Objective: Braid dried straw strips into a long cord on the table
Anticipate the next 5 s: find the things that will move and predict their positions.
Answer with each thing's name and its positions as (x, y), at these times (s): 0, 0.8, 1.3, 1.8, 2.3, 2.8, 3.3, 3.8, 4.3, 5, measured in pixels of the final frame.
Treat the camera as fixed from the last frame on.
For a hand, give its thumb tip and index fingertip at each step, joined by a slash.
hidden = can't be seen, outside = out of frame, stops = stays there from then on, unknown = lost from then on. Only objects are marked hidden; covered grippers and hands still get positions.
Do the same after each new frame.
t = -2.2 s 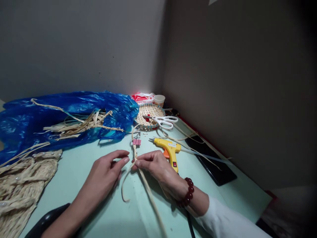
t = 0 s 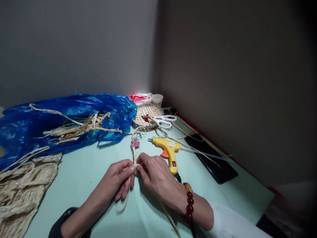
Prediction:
left hand: (138, 165)/(135, 178) (133, 164)/(130, 174) (134, 168)/(131, 181) (136, 167)/(134, 185) (139, 175)/(139, 188) (139, 166)/(136, 172) (137, 168)/(132, 177) (136, 167)/(134, 175) (137, 172)/(137, 175) (131, 169)/(132, 180)
right hand: (140, 167)/(139, 168) (135, 179)/(136, 180) (136, 164)/(134, 171) (139, 165)/(136, 170) (138, 167)/(137, 169) (141, 168)/(137, 169) (139, 177)/(139, 181) (134, 188)/(132, 186) (136, 169)/(141, 182) (138, 171)/(147, 182)

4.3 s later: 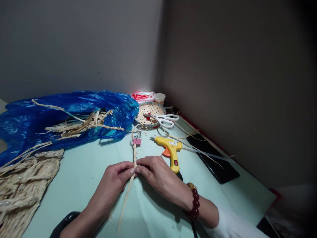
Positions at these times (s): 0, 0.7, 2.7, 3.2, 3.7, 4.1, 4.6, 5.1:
left hand: (139, 169)/(139, 172) (133, 167)/(134, 178) (140, 164)/(140, 172) unknown
right hand: (138, 167)/(143, 179) (140, 168)/(149, 179) (138, 179)/(135, 184) (136, 174)/(135, 171) (143, 172)/(142, 174) (140, 166)/(138, 174) (137, 170)/(140, 173) (137, 173)/(140, 173)

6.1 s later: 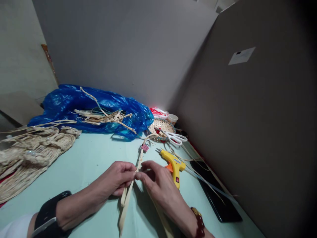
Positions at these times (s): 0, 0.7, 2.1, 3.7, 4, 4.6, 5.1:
braided straw cord: (138, 167) (140, 168) (139, 166) (145, 164) (143, 167) (138, 168) (140, 169)
left hand: (141, 173)/(137, 179) (137, 180)/(138, 193) (141, 175)/(135, 184) (148, 170)/(140, 174) (144, 171)/(138, 178) (139, 174)/(134, 179) (142, 179)/(138, 180)
right hand: (140, 173)/(140, 173) (141, 174)/(141, 181) (139, 205)/(131, 193) (143, 175)/(143, 180) (144, 179)/(138, 190) (135, 194)/(133, 193) (139, 177)/(140, 176)

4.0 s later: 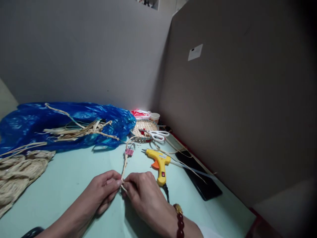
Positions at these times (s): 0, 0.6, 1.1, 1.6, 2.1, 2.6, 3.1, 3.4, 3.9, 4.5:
braided straw cord: (123, 173) (117, 176) (120, 176) (121, 177) (119, 177) (119, 177) (118, 181) (116, 181) (115, 182) (118, 184)
left hand: (124, 177)/(120, 186) (119, 181)/(115, 188) (122, 185)/(120, 188) (117, 186)/(113, 202) (121, 194)/(119, 205) (124, 182)/(120, 191) (124, 187)/(112, 199) (119, 185)/(111, 199) (120, 187)/(116, 196) (117, 190)/(113, 204)
right hand: (125, 185)/(120, 198) (116, 203)/(114, 203) (120, 184)/(123, 183) (122, 185)/(122, 201) (116, 184)/(119, 197) (119, 185)/(118, 201) (120, 192)/(123, 198) (118, 208)/(116, 214) (114, 189)/(111, 195) (122, 191)/(120, 198)

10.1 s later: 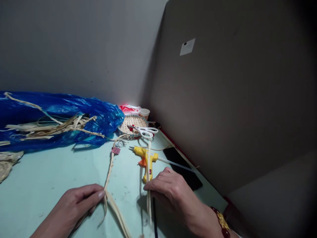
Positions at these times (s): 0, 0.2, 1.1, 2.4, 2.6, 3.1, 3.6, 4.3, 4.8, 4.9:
braided straw cord: (107, 182) (107, 182) (107, 182) (104, 184) (104, 184) (102, 187) (103, 186) (104, 184) stops
long loose straw strip: (149, 182) (145, 176) (138, 186) (136, 196) (155, 186) (133, 179) (137, 193) (143, 214) (114, 186) (119, 186)
right hand: (152, 191)/(145, 196) (151, 184)/(145, 191) (123, 155)/(118, 168) (115, 202)/(115, 209) (118, 207)/(113, 209) (141, 169)/(137, 174) unknown

